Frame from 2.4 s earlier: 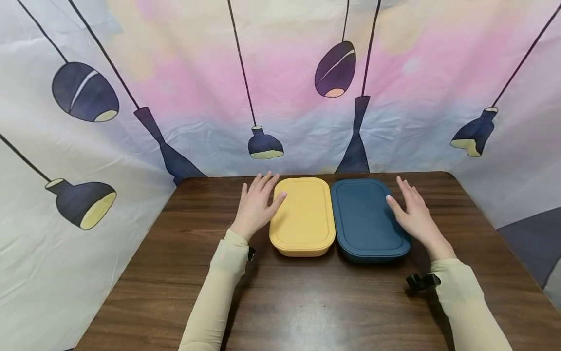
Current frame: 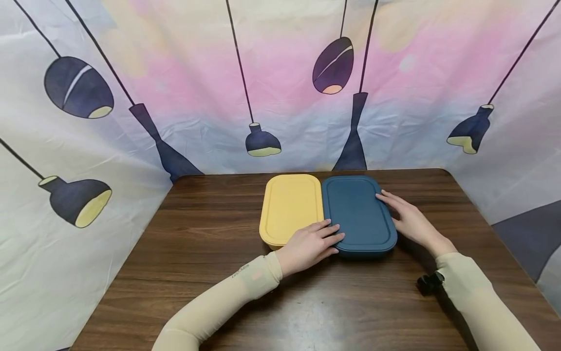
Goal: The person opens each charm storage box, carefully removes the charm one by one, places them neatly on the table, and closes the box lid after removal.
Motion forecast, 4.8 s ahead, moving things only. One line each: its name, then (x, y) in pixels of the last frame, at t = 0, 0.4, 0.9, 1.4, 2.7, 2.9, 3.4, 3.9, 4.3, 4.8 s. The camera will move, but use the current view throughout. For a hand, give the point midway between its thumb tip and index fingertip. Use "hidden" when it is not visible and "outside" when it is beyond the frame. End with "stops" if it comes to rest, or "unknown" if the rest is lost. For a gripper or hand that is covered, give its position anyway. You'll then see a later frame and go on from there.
dark blue box lid: (359, 213) (358, 213) (359, 212) (360, 211) (360, 186) (362, 182) (379, 172) (409, 162) (429, 159) (434, 168)
left hand: (335, 244) (335, 246) (335, 246) (337, 242) (332, 197) (332, 192) (342, 179) (370, 150) (387, 132) (392, 129)
right hand: (375, 208) (376, 207) (378, 209) (380, 208) (381, 181) (381, 176) (397, 166) (436, 161) (464, 157) (470, 159)

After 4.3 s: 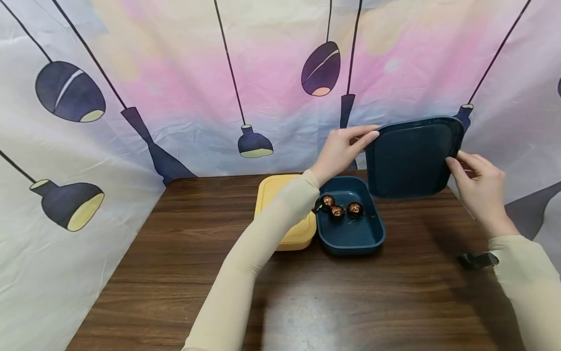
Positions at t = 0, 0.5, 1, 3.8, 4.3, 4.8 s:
dark blue box lid: (413, 157) (418, 166) (424, 179) (414, 210) stops
left hand: (372, 131) (377, 129) (382, 138) unknown
right hand: (445, 154) (451, 156) (451, 167) (432, 202) (429, 203) unknown

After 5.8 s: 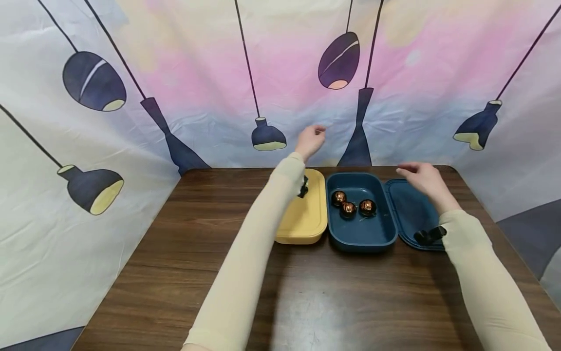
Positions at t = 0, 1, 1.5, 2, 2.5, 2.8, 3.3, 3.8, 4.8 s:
left hand: (320, 129) (271, 155) (270, 171) stops
right hand: (393, 167) (325, 207) (309, 235) (307, 237) (306, 236) stops

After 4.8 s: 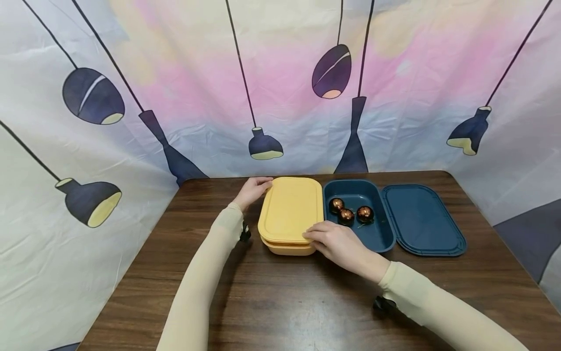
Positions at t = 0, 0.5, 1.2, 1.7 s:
yellow box lid: (291, 210) (298, 200) (324, 180) (351, 167)
left hand: (266, 181) (266, 174) (286, 158) (304, 151)
right hand: (300, 242) (311, 229) (347, 208) (383, 186)

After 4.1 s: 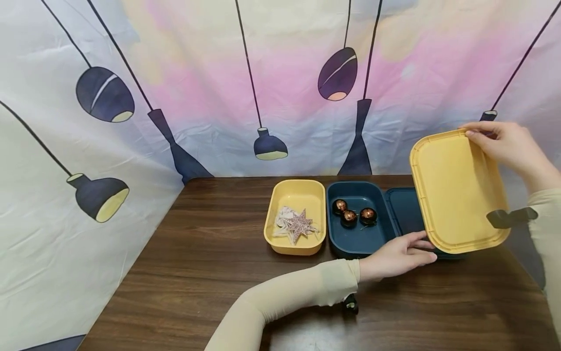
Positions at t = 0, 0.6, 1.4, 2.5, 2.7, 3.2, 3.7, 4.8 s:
yellow box lid: (459, 191) (449, 201) (438, 213) (425, 216) (423, 219) (421, 222) stops
left hand: (428, 244) (421, 245) (416, 250) (411, 257) (410, 257) stops
right hand: (459, 128) (447, 145) (437, 161) (419, 172) (417, 176) (414, 182) (416, 185) (418, 188)

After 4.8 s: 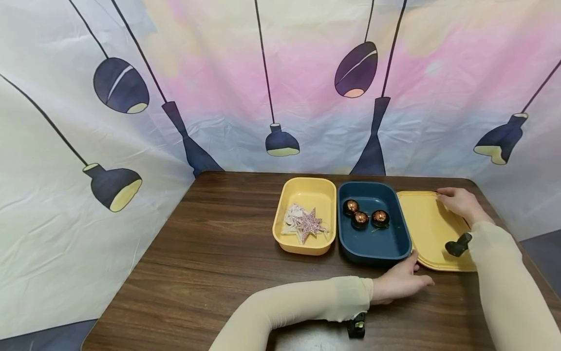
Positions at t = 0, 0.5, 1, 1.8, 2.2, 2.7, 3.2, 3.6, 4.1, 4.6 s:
left hand: (422, 267) (432, 285) (404, 258) (353, 232) (350, 238) (349, 229) (358, 193) (368, 194) (380, 198) (394, 199)
right hand: (435, 191) (436, 185) (429, 180) (404, 209) (396, 223) unknown

